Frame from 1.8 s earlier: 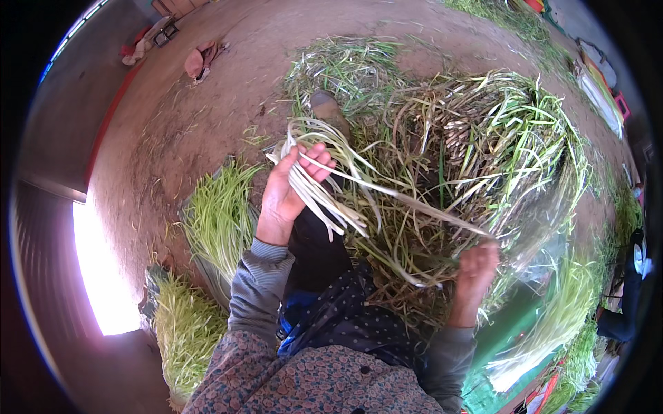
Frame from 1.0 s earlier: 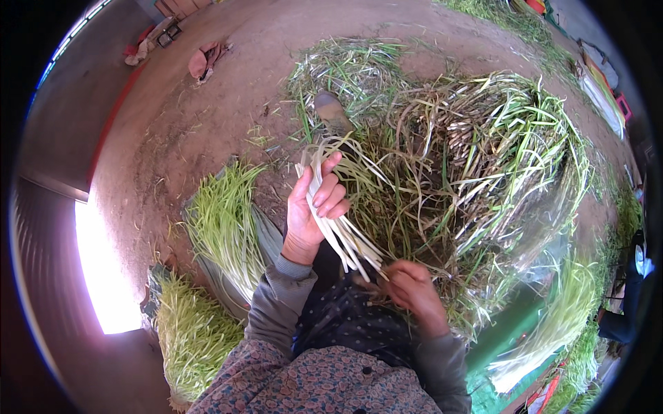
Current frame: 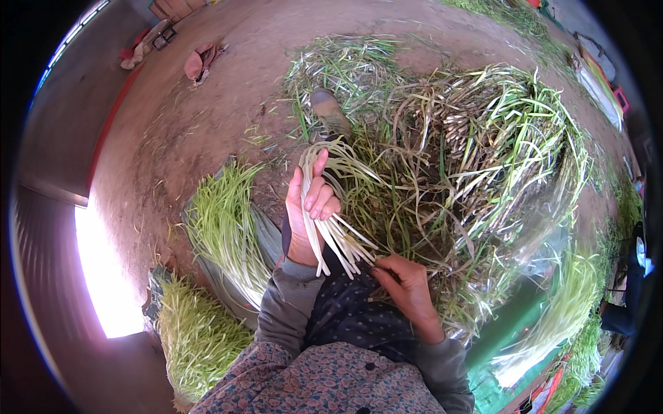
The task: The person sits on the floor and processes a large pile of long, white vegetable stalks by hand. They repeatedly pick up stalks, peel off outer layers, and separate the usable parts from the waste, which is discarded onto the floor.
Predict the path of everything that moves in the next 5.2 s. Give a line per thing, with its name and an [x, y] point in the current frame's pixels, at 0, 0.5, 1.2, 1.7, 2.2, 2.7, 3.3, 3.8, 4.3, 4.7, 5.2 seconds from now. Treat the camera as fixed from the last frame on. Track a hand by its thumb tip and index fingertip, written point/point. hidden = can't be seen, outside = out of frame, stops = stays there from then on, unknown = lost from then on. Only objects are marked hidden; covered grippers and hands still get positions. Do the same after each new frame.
bundle of peeled white stalks: [315, 205] [326, 206] [335, 208] [350, 216] [333, 211] [332, 211] [321, 217] [387, 236] [366, 222] [363, 221] [345, 219]
single long vegetable stalk: hidden hidden hidden hidden hidden hidden hidden [418, 252] [399, 252] [387, 247] [399, 253]
left hand: [296, 168]/[325, 152] [310, 168]/[345, 153] [325, 173]/[357, 161] [358, 190]/[386, 189] [332, 180]/[355, 175] [321, 170]/[347, 160] [314, 191]/[333, 192] [411, 249]/[413, 246] [385, 225]/[391, 228] [380, 228]/[386, 234] [360, 219]/[365, 230]
right hand: [376, 274]/[378, 265] [369, 265]/[369, 250] [371, 250]/[376, 242] [365, 260]/[368, 255] [426, 330]/[436, 318] [377, 275]/[376, 262] [432, 272]/[438, 261] [421, 273]/[426, 268] [437, 296]/[441, 290] [423, 253]/[423, 241] [495, 281]/[495, 278]

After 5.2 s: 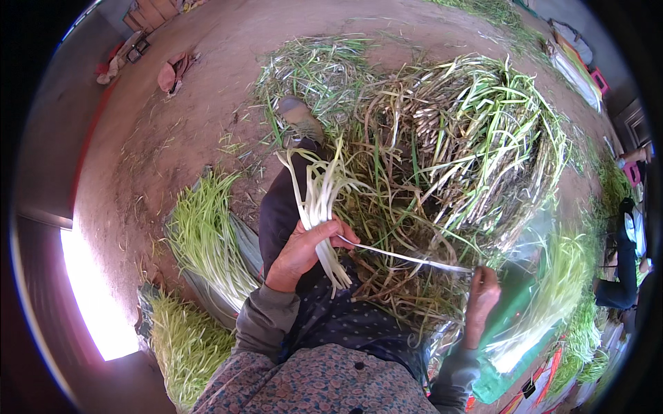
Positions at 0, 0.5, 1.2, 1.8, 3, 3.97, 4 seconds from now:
bundle of peeled white stalks: [319, 223] [346, 227] [358, 215] [407, 240] [352, 202] [378, 214] [374, 213]
single long vegetable stalk: [378, 252] [377, 223] hidden hidden hidden hidden hidden
single long vegetable stalk: hidden hidden [444, 233] [436, 236] [379, 211] [400, 204] [393, 205]
left hand: [334, 221]/[340, 232] [366, 238]/[374, 223] [373, 200]/[386, 202] [421, 268]/[419, 265] [375, 202]/[374, 202] [396, 225]/[399, 222] [397, 224]/[399, 222]
right hand: [479, 271]/[479, 269] [382, 263]/[389, 264] [452, 251]/[446, 256] [433, 259]/[430, 259] [395, 315]/[395, 304] [416, 214]/[408, 209] [414, 213]/[404, 208]

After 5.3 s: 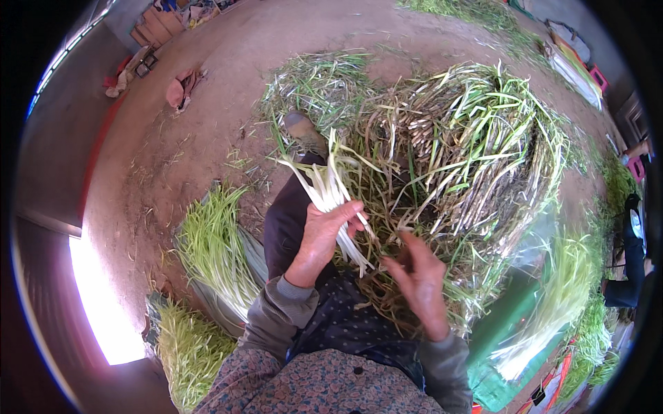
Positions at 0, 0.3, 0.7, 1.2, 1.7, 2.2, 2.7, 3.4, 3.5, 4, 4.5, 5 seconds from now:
bundle of peeled white stalks: [334, 207] [331, 207] [310, 202] [317, 221] [332, 243] [328, 233] [353, 250] [324, 212] [321, 212] [343, 234] [326, 223] [325, 218]
single long vegetable stalk: [363, 220] [360, 221] [344, 216] [364, 258] hidden hidden hidden hidden hidden hidden hidden hidden
single long vegetable stalk: hidden hidden hidden hidden [449, 220] [430, 240] [391, 243] [351, 228] [348, 225] [371, 221] [350, 233] [348, 227]
left hand: [358, 204]/[357, 202] [357, 209]/[358, 209] [323, 190]/[328, 193] [311, 193]/[320, 195] [338, 222]/[348, 214] [344, 228]/[356, 228] [373, 270]/[372, 260] [339, 207]/[344, 207] [337, 208]/[344, 209] [363, 242]/[365, 238] [339, 217]/[345, 221] [342, 218]/[351, 222]
right hand: [388, 258]/[402, 235] [382, 245]/[384, 239] [467, 285]/[482, 267] [390, 281]/[388, 281] [441, 239]/[447, 222] [406, 273]/[401, 277] [347, 328]/[351, 319] [429, 319]/[426, 328] [429, 312]/[429, 320] [368, 231]/[365, 228] [430, 287]/[430, 284] [362, 263]/[364, 256]

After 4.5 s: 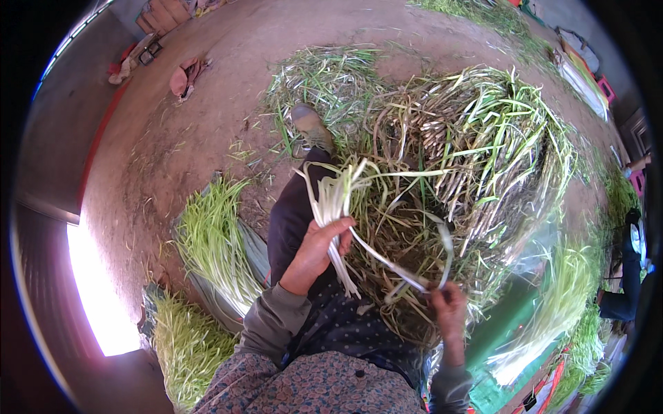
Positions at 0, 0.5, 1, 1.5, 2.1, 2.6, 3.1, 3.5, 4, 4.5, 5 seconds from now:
bundle of peeled white stalks: [331, 223] [332, 219] [322, 212] [324, 213] [345, 223] [335, 224] [334, 245] [328, 239] [373, 242] [355, 230] [310, 230]
single long vegetable stalk: hidden hidden hidden hidden hidden hidden hidden [501, 194] [403, 233] [383, 230] [360, 203]
left hand: [346, 218]/[351, 221] [349, 219]/[358, 224] [337, 204]/[345, 206] [339, 209]/[347, 210] [357, 216]/[367, 219] [332, 191]/[343, 191] [339, 239]/[353, 238] [338, 225]/[347, 226] [396, 260]/[394, 257] [374, 240]/[377, 233] [317, 215]/[327, 212]
right hand: [432, 291]/[433, 287] [368, 265]/[369, 258] [454, 298]/[456, 288] [396, 275]/[393, 277] [376, 279]/[378, 270] [445, 318]/[440, 309] [479, 249]/[487, 237] [502, 197]/[496, 203] [389, 295]/[394, 290] [427, 270]/[438, 255] [513, 204]/[547, 205]

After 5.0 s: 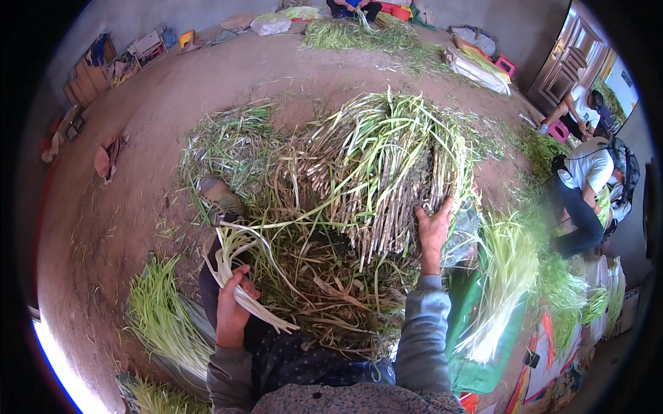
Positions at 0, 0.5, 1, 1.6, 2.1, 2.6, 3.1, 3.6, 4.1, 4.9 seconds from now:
bundle of peeled white stalks: [236, 288] [237, 291] [239, 292] [271, 287] [260, 283] [274, 244] [257, 250] [243, 253] [247, 253] [218, 258]
bunch of unpeeled leafy stalks: [441, 186] [439, 193] [394, 225] stops
single long vegetable stalk: hidden hidden hidden [363, 220] [339, 237] [298, 239] [282, 242] [268, 251] [272, 246] [262, 255]
single long vegetable stalk: hidden hidden hidden hidden hidden hidden hidden hidden [325, 227] [341, 254]
left hand: [238, 273]/[246, 268] [243, 278]/[250, 271] [246, 279]/[256, 263] [276, 275]/[290, 270] [274, 275]/[283, 273] [296, 236]/[298, 236] [279, 247]/[285, 247] [257, 245]/[260, 245] [265, 248]/[265, 243] [232, 250]/[236, 243]
right hand: [417, 209]/[453, 197] [417, 226]/[449, 197] [396, 279]/[400, 264] [370, 257]/[377, 246] [355, 284]/[355, 273] [339, 302]/[337, 291] [301, 265]/[301, 261] [408, 300]/[410, 308] [292, 268]/[291, 261] [377, 318]/[381, 315]

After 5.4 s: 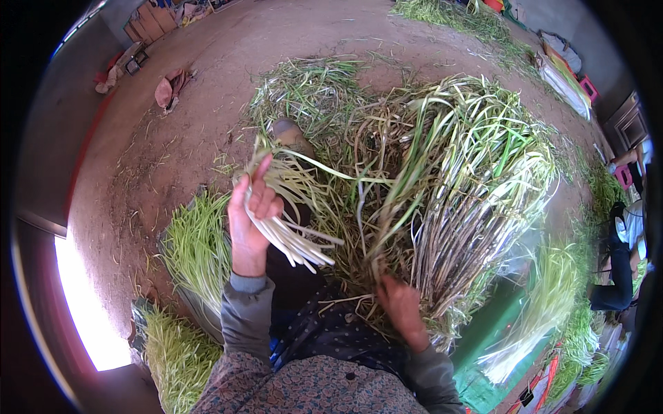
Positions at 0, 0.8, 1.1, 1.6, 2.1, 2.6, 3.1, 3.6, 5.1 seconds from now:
bundle of peeled white stalks: [264, 215] [340, 220] [340, 226] [327, 218] [334, 223] [307, 226] [332, 240] [321, 236] [261, 213]
single long vegetable stalk: [392, 212] [370, 208] [377, 203] [354, 220] [369, 201] [338, 225] [366, 228] hidden hidden
single long vegetable stalk: hidden hidden hidden hidden hidden hidden hidden [427, 226] [317, 229]
left hand: [242, 174]/[267, 156] [363, 219]/[364, 218] [363, 233]/[362, 227] [351, 215]/[351, 213] [359, 221]/[359, 218] [316, 204]/[317, 202] [353, 240]/[360, 232] [344, 234]/[354, 223] [226, 170]/[267, 135]
right hand: [381, 285]/[386, 280] [397, 286]/[398, 274] [376, 218]/[373, 223] [409, 325]/[410, 326] [369, 218]/[369, 214] [440, 298]/[449, 289] [376, 267]/[376, 259] [432, 247]/[426, 239] [389, 308]/[391, 301]

